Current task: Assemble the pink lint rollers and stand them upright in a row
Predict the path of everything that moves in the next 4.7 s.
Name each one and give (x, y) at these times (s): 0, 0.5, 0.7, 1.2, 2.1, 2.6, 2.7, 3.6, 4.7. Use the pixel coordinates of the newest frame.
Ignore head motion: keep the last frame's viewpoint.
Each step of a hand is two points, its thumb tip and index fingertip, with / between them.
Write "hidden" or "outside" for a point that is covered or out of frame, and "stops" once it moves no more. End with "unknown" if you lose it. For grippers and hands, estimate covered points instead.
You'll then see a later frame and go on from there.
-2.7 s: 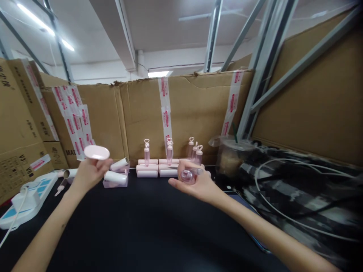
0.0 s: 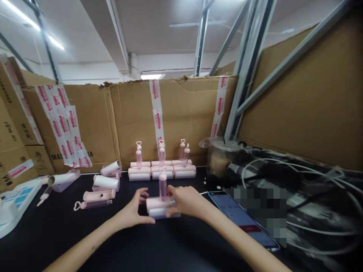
clear-handled screwdriver: hidden hidden (183, 201) (182, 206) (155, 221) (154, 223) (154, 222) (165, 223) (170, 198)
pink roller frame: (162, 202) (156, 181) (153, 203) (141, 219) (135, 230) (138, 226) (138, 226) (144, 226) (144, 233)
clear handle with pink heart loop: (163, 186) (182, 182) (168, 237) (159, 238) (149, 240) (152, 238) (153, 238) (158, 235) (169, 242)
white sticky roll: (163, 212) (154, 197) (150, 191) (134, 214) (128, 226) (128, 219) (127, 219) (121, 200) (141, 179)
clear plastic roller cover: (164, 215) (151, 196) (150, 195) (150, 192) stops
left hand: (151, 220)/(147, 189) (142, 207)/(136, 181) (131, 194)/(136, 178) (140, 192)/(146, 196) (140, 199)/(141, 203) (142, 195)/(143, 197) (142, 195)/(143, 196) (128, 193)/(128, 187) (138, 166)/(137, 166)
right hand: (167, 212)/(170, 195) (164, 189)/(162, 183) (162, 224)/(153, 219) (175, 203)/(163, 189) (152, 221)/(150, 226) (151, 221)/(150, 228) (149, 225)/(149, 228) (154, 229)/(156, 227) (160, 193)/(160, 199)

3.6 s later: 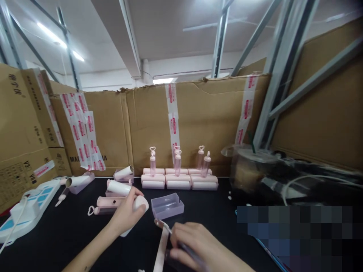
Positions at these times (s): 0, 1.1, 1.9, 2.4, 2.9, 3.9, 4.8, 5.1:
clear-handled screwdriver: (187, 249) (192, 218) (196, 214) (196, 213) (198, 214) (223, 202) (189, 236) (193, 222)
pink roller frame: (162, 248) (161, 257) (161, 257) (161, 257) (161, 257) (161, 257) (159, 230) (164, 213)
clear handle with pink heart loop: (179, 263) outside outside outside outside outside (183, 244) (185, 229)
white sticky roll: (135, 212) (157, 190) (153, 190) (155, 192) (154, 192) (161, 199) (107, 217) (107, 220)
clear plastic roller cover: (167, 206) (167, 206) (167, 206) (167, 206) (167, 206) (164, 207) (107, 228) (105, 231)
left hand: (143, 205)/(143, 198) (153, 175)/(151, 175) (147, 179)/(144, 177) (148, 181)/(146, 178) (146, 179)/(145, 177) (165, 212)/(168, 190) (136, 213)/(138, 199) (176, 226)/(178, 216)
right hand: (174, 255)/(176, 253) (180, 210)/(180, 217) (185, 203)/(184, 212) (185, 199)/(183, 209) (185, 198)/(183, 208) (208, 188)/(206, 197) (179, 250)/(178, 240) (178, 240)/(179, 224)

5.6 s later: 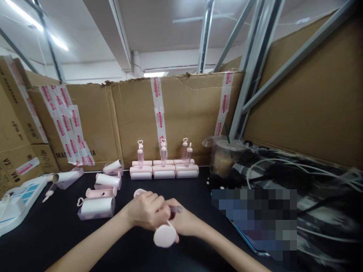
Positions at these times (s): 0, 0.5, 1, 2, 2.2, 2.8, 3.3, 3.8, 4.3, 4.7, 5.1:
clear-handled screwdriver: (177, 209) (183, 210) (181, 211) (161, 192) (160, 197) (144, 203) (134, 208) (112, 206) (139, 197) (160, 189) (179, 183)
pink roller frame: (156, 221) (160, 218) (169, 236) (142, 205) (147, 232) (105, 240) (81, 244) (90, 240) (93, 237) (80, 237) (80, 237)
clear handle with pink heart loop: (172, 214) hidden hidden hidden hidden hidden (119, 213) (81, 228) (84, 226) stops
pink roller frame: (187, 168) (187, 168) (187, 168) (187, 168) (187, 168) (187, 168) (187, 168) (187, 168) (187, 168) (188, 170) (170, 201)
clear handle with pink heart loop: (188, 155) (188, 155) (188, 155) (188, 155) (188, 155) (188, 155) (188, 155) (188, 155) (188, 155) (189, 158) (169, 179)
white sticky roll: (187, 174) (187, 174) (187, 174) (187, 174) (187, 174) (187, 174) (187, 174) (187, 174) (187, 174) (188, 176) (171, 211)
clear plastic roller cover: (187, 177) (187, 177) (187, 177) (187, 177) (187, 177) (187, 177) (187, 177) (187, 177) (187, 177) (188, 180) (171, 216)
left hand: (168, 214)/(167, 214) (168, 203)/(164, 202) (168, 216)/(167, 218) (155, 194)/(147, 194) (155, 208)/(148, 206) unknown
right hand: (161, 224)/(168, 222) (162, 214)/(166, 210) (158, 239)/(166, 235) (147, 210)/(153, 203) (146, 233)/(153, 221) (147, 229)/(160, 236) (126, 222)/(122, 210) (102, 213)/(103, 209) (186, 161)/(192, 158) (188, 163)/(192, 161) (166, 184)/(168, 180)

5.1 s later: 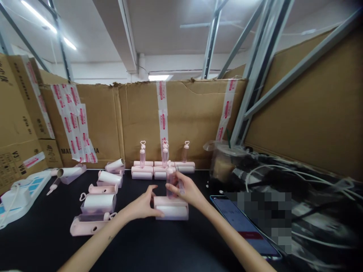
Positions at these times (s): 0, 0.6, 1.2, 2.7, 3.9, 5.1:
clear-handled screwdriver: (180, 184) (197, 200) (177, 214) (200, 198) (190, 204) (182, 200)
pink roller frame: (171, 201) (154, 198) (150, 216) (178, 187) (176, 207) (176, 207)
clear handle with pink heart loop: (171, 180) (180, 215) (164, 223) (202, 196) (203, 215) (203, 215)
white sticky roll: (171, 211) (149, 189) (142, 214) (106, 184) (152, 178) (148, 182)
clear plastic roller cover: (171, 215) (166, 207) (159, 196) stops
left hand: (163, 215)/(158, 186) (138, 174)/(145, 173) (151, 197)/(152, 192) (98, 163)/(104, 162) (149, 162)/(146, 160) (140, 168)/(138, 167)
right hand: (168, 184)/(170, 181) (175, 208)/(170, 201) (174, 224)/(186, 237) (180, 188)/(189, 195) (178, 192)/(176, 212) (172, 186)/(173, 203)

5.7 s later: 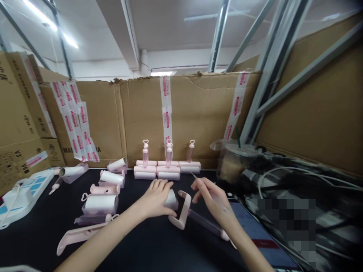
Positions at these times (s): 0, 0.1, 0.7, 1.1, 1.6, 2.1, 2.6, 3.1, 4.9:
clear-handled screwdriver: (211, 193) (212, 197) (168, 196) (153, 187) (202, 210) (182, 209) (171, 216) (169, 227) (145, 223)
pink roller frame: (84, 235) (84, 235) (91, 230) (94, 226) (81, 238) stops
clear handle with pink heart loop: (94, 220) (94, 220) (99, 220) (102, 216) (91, 224) stops
pink roller frame: (184, 211) (184, 211) (184, 211) (184, 211) (176, 207) (166, 222) (158, 263) outside outside
clear handle with pink heart loop: (209, 226) (209, 226) (201, 219) (197, 215) (193, 211) (197, 241) (172, 236) (173, 261) (148, 256)
white sticky roll: (164, 199) (164, 201) (159, 201) (138, 189) (135, 188) stops
clear plastic roller cover: (168, 206) (165, 207) (159, 208) (138, 196) (134, 195) stops
left hand: (178, 215)/(178, 185) (164, 217)/(165, 183) (97, 230)/(99, 208) (99, 228)/(103, 209) (126, 237)/(129, 209) (167, 227)/(167, 218) (160, 230)/(162, 227) (156, 253)/(162, 248) (131, 233)/(131, 234)
right hand: (198, 181)/(197, 190) (197, 184)/(194, 187) (163, 211)/(157, 191) (145, 194)/(145, 178) (194, 214)/(194, 212) (168, 244)/(172, 244) (161, 252)/(168, 243) outside/(169, 271) outside/(151, 261)

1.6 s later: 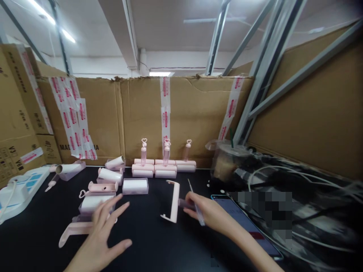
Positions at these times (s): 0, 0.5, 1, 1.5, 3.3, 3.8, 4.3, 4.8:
clear-handled screwdriver: (196, 206) (178, 204) (169, 210) (167, 219) (144, 217) (155, 202) (162, 193) (172, 172)
pink roller frame: (174, 202) (165, 214) (162, 250) hidden outside (47, 152) (143, 238) (135, 207)
clear handle with pink heart loop: (188, 206) (192, 231) (170, 226) (171, 245) (149, 243) (175, 171) (147, 190) (145, 197)
left hand: (125, 232)/(127, 204) (164, 221)/(164, 213) (160, 221)/(161, 219) (157, 240)/(162, 237) (132, 225)/(132, 226) (69, 159)/(91, 169) (146, 236)/(151, 223) (131, 216)/(141, 206)
right hand: (189, 209)/(189, 208) (165, 236)/(168, 236) (160, 243)/(166, 234) outside/(167, 258) (147, 268)/(150, 250) (169, 179)/(172, 179) (160, 200)/(154, 191) (163, 169)/(166, 172)

